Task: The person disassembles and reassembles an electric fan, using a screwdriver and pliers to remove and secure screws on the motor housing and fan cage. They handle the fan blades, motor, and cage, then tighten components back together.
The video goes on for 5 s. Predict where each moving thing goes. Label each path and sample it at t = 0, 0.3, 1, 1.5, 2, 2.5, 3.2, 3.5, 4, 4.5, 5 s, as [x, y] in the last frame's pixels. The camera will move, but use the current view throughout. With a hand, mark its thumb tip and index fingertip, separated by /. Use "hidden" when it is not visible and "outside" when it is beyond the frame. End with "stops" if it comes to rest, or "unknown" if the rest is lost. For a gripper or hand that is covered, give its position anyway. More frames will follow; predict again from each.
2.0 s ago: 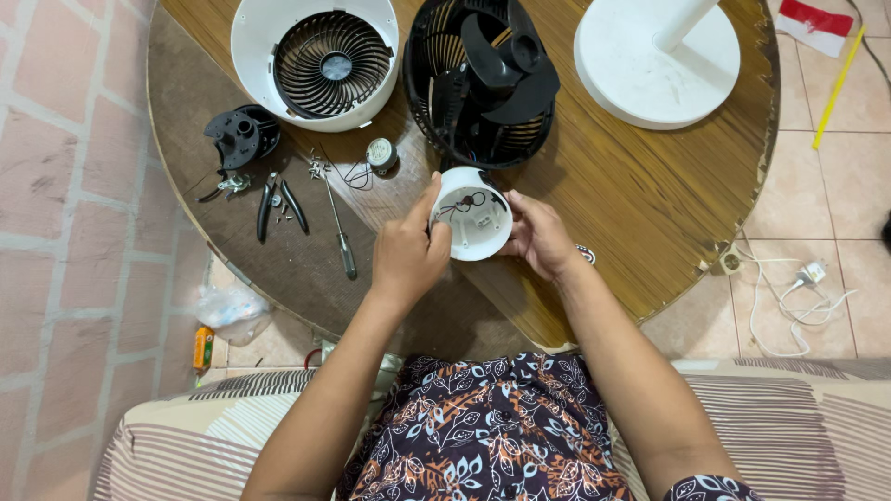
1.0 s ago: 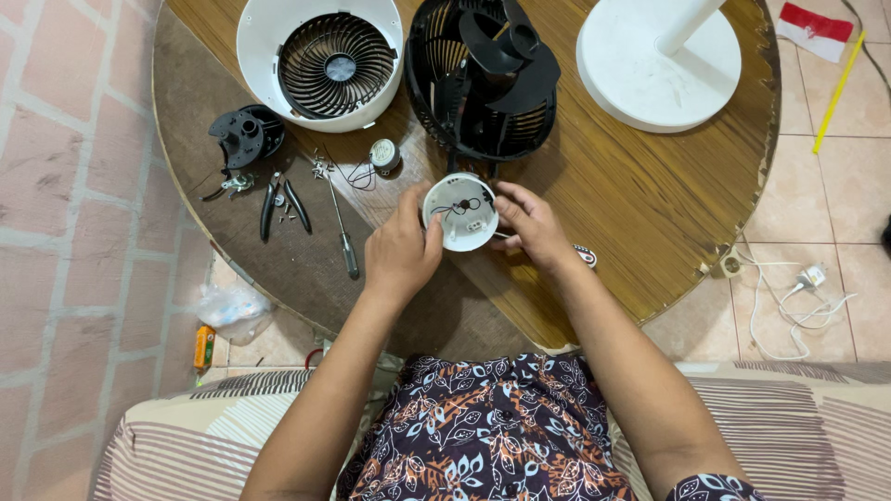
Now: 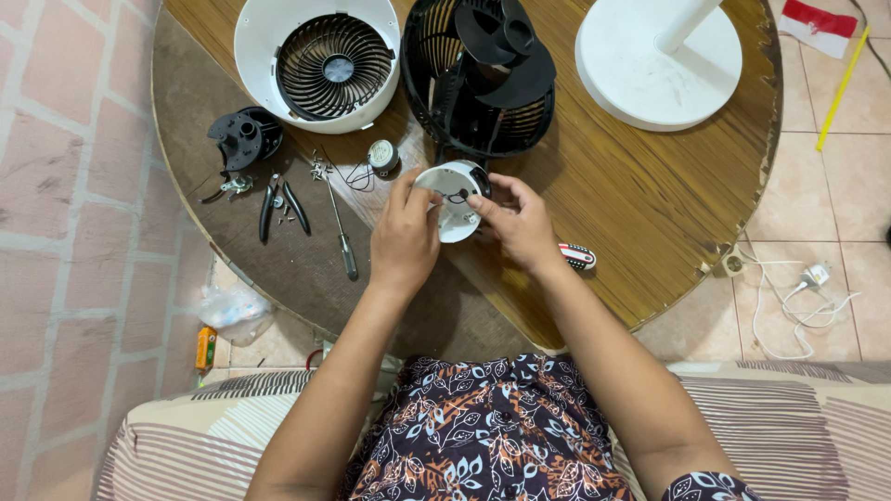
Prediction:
white cylindrical motor housing: [454, 199] [450, 196] [466, 180] [449, 185] [437, 185] [437, 185] [437, 185] [437, 185] [437, 185] [441, 185] [430, 183]
black-handled cutting pliers: [280, 203] [280, 203] [280, 203] [280, 203] [280, 203] [280, 203] [264, 207] [336, 222] [479, 228] [471, 255] [463, 249]
left hand: [436, 208]/[431, 200] [434, 202]/[428, 193] [452, 217]/[445, 207] [432, 234]/[423, 228] [354, 242]/[335, 241] [296, 229]/[250, 229] [263, 221]/[230, 221] [314, 242]/[305, 235] [446, 259]/[428, 246] [430, 221]/[423, 218] [420, 217]/[414, 216]
right hand: [474, 200]/[485, 178] [475, 193]/[483, 176] [497, 219]/[504, 182] [482, 223]/[486, 198] [429, 242]/[446, 238] [358, 258]/[372, 250] [364, 258]/[380, 251] [386, 261]/[385, 244] [484, 239]/[468, 224] [465, 260]/[462, 265] [455, 253]/[460, 264]

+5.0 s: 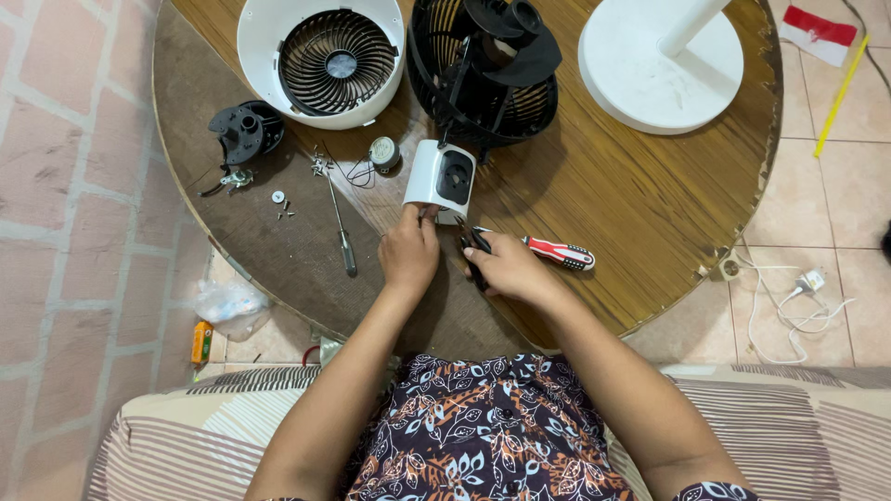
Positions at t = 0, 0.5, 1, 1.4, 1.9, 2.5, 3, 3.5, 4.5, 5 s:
black-handled cutting pliers: [471, 246] [459, 232] [456, 233] [455, 232] [462, 231] [454, 238] stops
left hand: [431, 213]/[424, 212] [421, 209]/[426, 210] [421, 210]/[431, 222] [422, 209]/[433, 222] [417, 210]/[431, 214] [422, 210]/[432, 219] [421, 211]/[431, 218] [420, 210]/[432, 216] [420, 212]/[433, 220] [410, 218]/[419, 230]

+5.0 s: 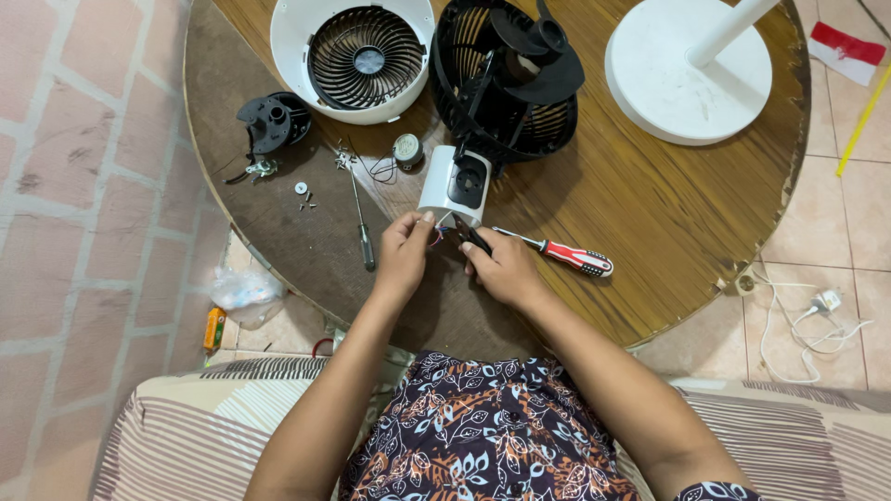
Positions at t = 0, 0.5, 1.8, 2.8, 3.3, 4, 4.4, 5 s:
white cylindrical motor housing: [455, 184] [447, 195] [447, 195] [447, 195] [447, 195] [458, 195] [461, 199] [450, 220]
black fan cage with motor: [503, 82] [503, 82] [503, 82] [503, 82] [503, 82] [503, 82] [511, 95] [551, 83]
black fan blade: [539, 52] [539, 52] [539, 52] [539, 52] [539, 52] [539, 52] [558, 76] [624, 70]
black-handled cutting pliers: [469, 235] [405, 244] [321, 207] [295, 194] stops
short piece of wire: [439, 228] [336, 230] [239, 196] stops
left hand: [427, 217]/[436, 229] [311, 229]/[315, 224] [299, 232]/[291, 218] [277, 213]/[275, 204] [278, 214]/[262, 204] [473, 225]/[418, 165] [475, 232]/[430, 168] [455, 269]/[414, 189]
right hand: [466, 246]/[469, 256] [407, 251]/[412, 261] [334, 194]/[324, 197] [334, 226]/[327, 211] [349, 229]/[343, 220] [520, 191]/[538, 159] [528, 182]/[538, 174] [557, 160]/[571, 154]

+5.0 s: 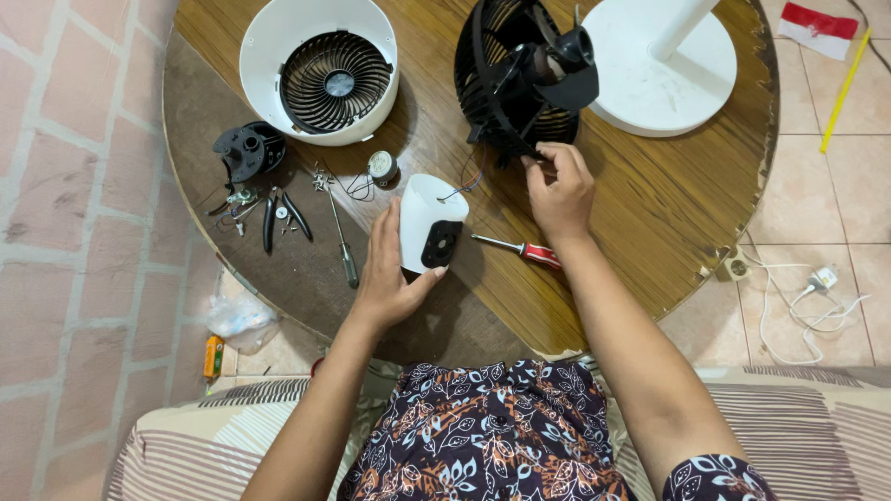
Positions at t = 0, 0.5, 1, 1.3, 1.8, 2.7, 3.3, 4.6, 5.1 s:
white cylindrical motor housing: [430, 225] [443, 225] [428, 250] [419, 245] [409, 215] [519, 222] [641, 195] [675, 148] [675, 148]
black fan cage with motor: [515, 81] [477, 89] stops
black fan blade: [565, 64] [482, 58] stops
left hand: [439, 274]/[390, 200] [446, 268]/[408, 205] [431, 275]/[403, 224] [437, 274]/[392, 219] [445, 267]/[383, 204] [438, 250]/[432, 246] [552, 229]/[540, 226] [570, 225]/[577, 215] [491, 230]/[484, 208]
right hand: [528, 155]/[541, 149] [500, 230]/[502, 216] [490, 237]/[488, 227] [502, 242]/[503, 228] [477, 255]/[485, 207] [517, 258]/[542, 203] [616, 214]/[669, 198] [640, 209]/[666, 201] [506, 237]/[496, 221]

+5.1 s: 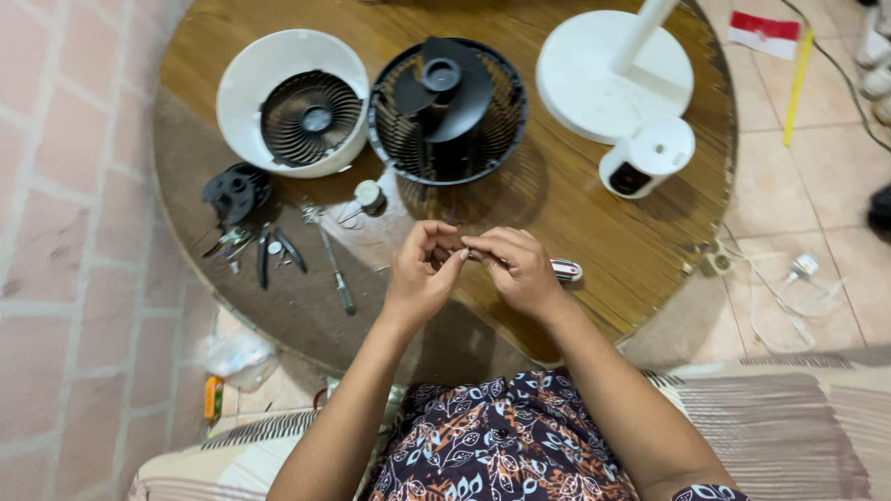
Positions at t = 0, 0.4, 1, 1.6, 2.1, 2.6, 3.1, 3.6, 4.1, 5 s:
black fan cage with motor: [447, 113] [447, 113] [447, 113] [447, 113] [448, 127] [447, 172] [453, 177] [478, 180] [459, 186] [456, 189]
black fan blade: [443, 84] [443, 84] [443, 84] [443, 84] [451, 103] [459, 160] [475, 171] [512, 202] [491, 216] [486, 233]
left hand: [465, 251]/[456, 232] [361, 277]/[347, 260] [307, 283]/[304, 281] [307, 279]/[303, 278] [365, 259]/[357, 247] [413, 228]/[361, 195] [415, 233]/[375, 198] [434, 237]/[412, 184] [407, 244]/[394, 197] [449, 235]/[393, 182]
right hand: [480, 257]/[468, 242] [378, 282]/[370, 272] [298, 235]/[305, 235] [329, 235]/[323, 228] [476, 203]/[471, 190] [478, 251]/[471, 243] [494, 223]/[518, 179] [501, 219]/[524, 185] [484, 239]/[512, 205] [477, 254]/[500, 223]

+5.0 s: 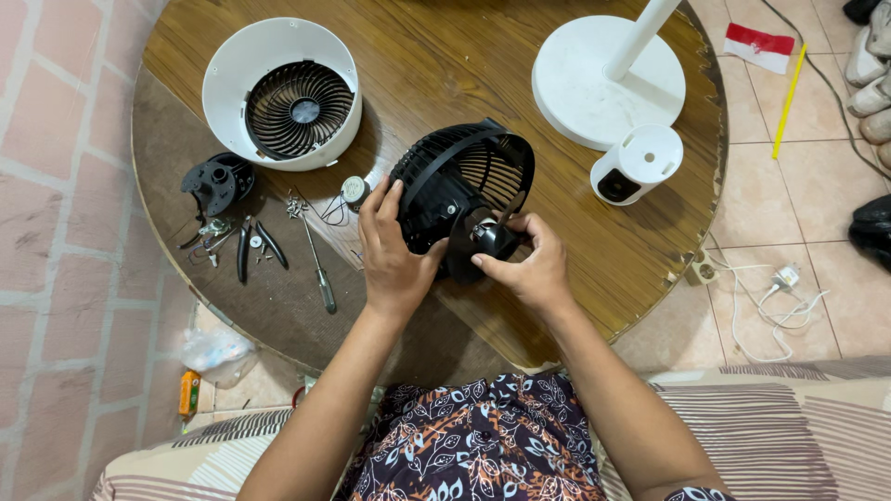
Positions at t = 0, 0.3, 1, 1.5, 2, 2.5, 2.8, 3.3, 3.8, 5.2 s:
black fan cage with motor: [461, 192] [459, 191] [471, 184] [468, 171] [468, 171] [468, 171] [468, 171] [468, 171] [448, 168] [442, 171]
black fan blade: [490, 238] [495, 242] [530, 222] [481, 214] [359, 203] [278, 121] stops
left hand: [451, 239]/[397, 183] [455, 239]/[395, 185] [420, 197]/[394, 157] [386, 196]/[381, 170] [315, 230]/[323, 228] [260, 164]/[266, 166] [283, 150]/[272, 153] [316, 169]/[307, 155] [415, 216]/[371, 172] [459, 195]/[468, 176]
right hand: [479, 259]/[503, 228] [484, 262]/[509, 230] [508, 241]/[534, 199] [467, 242]/[504, 198] [341, 243]/[358, 170] [363, 219]/[358, 160] [366, 215]/[357, 167] [370, 219]/[362, 169] [470, 195]/[492, 139] [524, 276]/[531, 256]

